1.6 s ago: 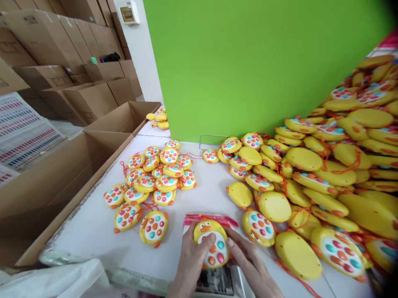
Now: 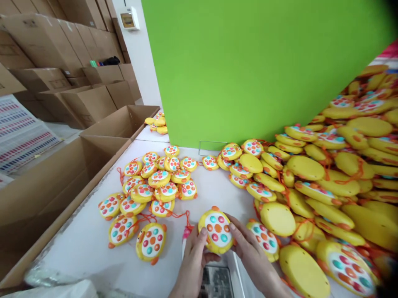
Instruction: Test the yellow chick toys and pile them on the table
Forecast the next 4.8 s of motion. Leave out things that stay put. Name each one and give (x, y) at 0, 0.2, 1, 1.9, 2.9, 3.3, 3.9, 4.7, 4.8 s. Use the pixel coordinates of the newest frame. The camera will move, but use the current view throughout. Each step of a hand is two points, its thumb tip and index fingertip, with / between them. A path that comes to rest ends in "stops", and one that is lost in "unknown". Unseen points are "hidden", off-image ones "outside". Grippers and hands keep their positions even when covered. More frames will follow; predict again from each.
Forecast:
yellow chick toy: (216, 231) (212, 238) (213, 238) (214, 243) (100, 186) stops
yellow chick toy: (210, 163) (210, 163) (210, 163) (210, 163) (204, 175) (206, 204) (224, 242) (220, 248) (220, 247)
left hand: (205, 227)/(210, 224) (208, 227)/(205, 220) (217, 249)/(209, 233) (209, 249)/(200, 229) (182, 201)/(187, 201) (204, 202)/(201, 198) (238, 255)/(219, 225) (229, 262)/(209, 222) (228, 259)/(210, 221)
right hand: (229, 224)/(221, 214) (227, 235)/(219, 221) (229, 239)/(222, 230) (221, 243)/(217, 225) (208, 179)/(204, 180) (220, 219)/(212, 211) (231, 231)/(225, 225) (232, 234)/(223, 226) (235, 236)/(224, 226)

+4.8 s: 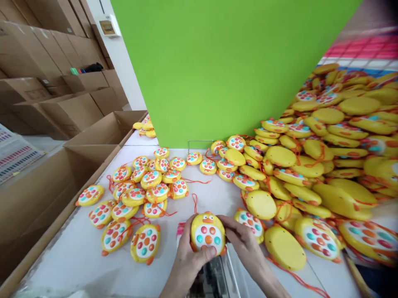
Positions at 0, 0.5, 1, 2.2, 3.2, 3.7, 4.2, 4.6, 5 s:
yellow chick toy: (208, 235) (209, 229) (203, 223) (206, 215) (202, 226) (207, 191) (199, 219) (207, 228) (204, 234)
left hand: (216, 245)/(200, 215) (205, 230)/(197, 211) (207, 233)/(195, 212) (202, 213)/(207, 213) (212, 235)/(197, 212) (197, 229)/(195, 219) unknown
right hand: (223, 224)/(213, 217) (226, 232)/(220, 223) (217, 224)/(211, 220) unknown

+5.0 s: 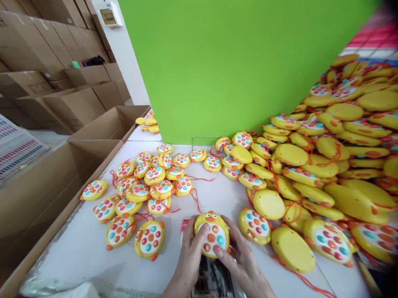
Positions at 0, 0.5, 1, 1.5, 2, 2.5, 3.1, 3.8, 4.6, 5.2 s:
yellow chick toy: (211, 235) (213, 236) (216, 243) (213, 192) (209, 222) (211, 230) (216, 230) (212, 236) (150, 146) (150, 146)
yellow chick toy: (213, 164) (213, 164) (213, 164) (213, 164) (213, 164) (213, 164) (213, 164) (213, 164) (211, 163) (212, 222)
left hand: (205, 225)/(202, 216) (221, 249)/(201, 213) (224, 260)/(216, 220) (195, 223)/(197, 220) (201, 212)/(201, 205) unknown
right hand: (218, 244)/(221, 218) (226, 230)/(219, 218) (220, 263)/(208, 223) (211, 190)/(213, 171) (207, 230)/(205, 200) (217, 226)/(215, 210) (219, 245)/(219, 203) (220, 228)/(216, 217) (210, 169)/(206, 159) (227, 222)/(207, 214)

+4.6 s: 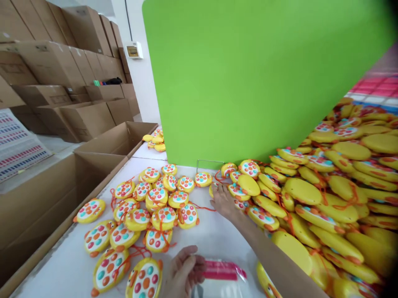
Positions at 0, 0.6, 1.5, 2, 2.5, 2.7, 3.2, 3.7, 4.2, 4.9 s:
yellow chick toy: (217, 190) (220, 269) (225, 281) (172, 192) stops
yellow chick toy: (203, 179) (203, 179) (203, 179) (203, 179) (203, 179) (204, 182) (204, 225) (216, 263) (218, 272) (176, 208)
left hand: (196, 253)/(196, 249) (210, 238)/(214, 240) (233, 287)/(218, 249) (171, 212)/(174, 207) (190, 233)/(194, 233) (197, 234)/(201, 235) (194, 228)/(198, 225) (207, 248)/(204, 236) (220, 278)/(209, 241) (169, 210)/(171, 202)
right hand: (216, 197)/(212, 185) (237, 271)/(214, 257) (239, 267)/(227, 254) (219, 213)/(218, 199) (211, 186)/(211, 185) (207, 185)/(208, 181) (221, 231)/(206, 227) (228, 261)/(223, 244) (232, 268)/(222, 254) (238, 211)/(243, 197)

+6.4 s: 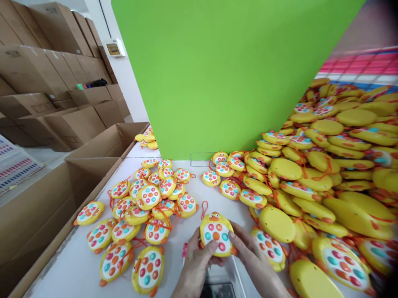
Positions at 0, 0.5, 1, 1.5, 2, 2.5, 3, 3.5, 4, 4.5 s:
yellow chick toy: (216, 235) (221, 248) (226, 265) (184, 207) (181, 192) stops
yellow chick toy: (277, 224) (277, 224) (277, 224) (277, 224) (280, 217) (233, 245) (235, 266) (230, 274) (225, 250) (202, 228)
left hand: (218, 238)/(216, 228) (220, 249)/(215, 232) (215, 246)/(209, 234) (184, 211)/(180, 203) (212, 232)/(211, 231) unknown
right hand: (232, 232)/(224, 220) (235, 242)/(227, 228) (234, 253)/(226, 242) (261, 238)/(265, 221) (273, 220)/(279, 203) (251, 237)/(241, 229) (245, 247)/(237, 244) (232, 250)/(222, 242) (235, 249)/(230, 235) (248, 252)/(247, 235)

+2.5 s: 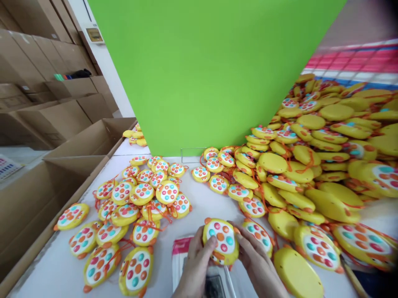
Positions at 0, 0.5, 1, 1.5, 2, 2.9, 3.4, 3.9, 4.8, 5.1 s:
yellow chick toy: (221, 241) (221, 262) (215, 273) (210, 249) (186, 229) (147, 196) stops
yellow chick toy: (258, 238) (258, 238) (258, 238) (258, 238) (254, 236) (220, 245) (211, 238) (205, 243) (172, 218) (172, 218)
yellow chick toy: (252, 206) (252, 206) (252, 206) (252, 206) (252, 206) (252, 206) (252, 206) (252, 206) (223, 233) (213, 247)
right hand: (238, 231)/(229, 223) (232, 241)/(225, 238) (219, 246)/(210, 238) (222, 245)/(218, 230) (236, 245)/(235, 228) (227, 234)/(228, 226) (221, 235)/(219, 230) (222, 250)/(214, 235) (233, 241)/(229, 227) (224, 256)/(216, 240)

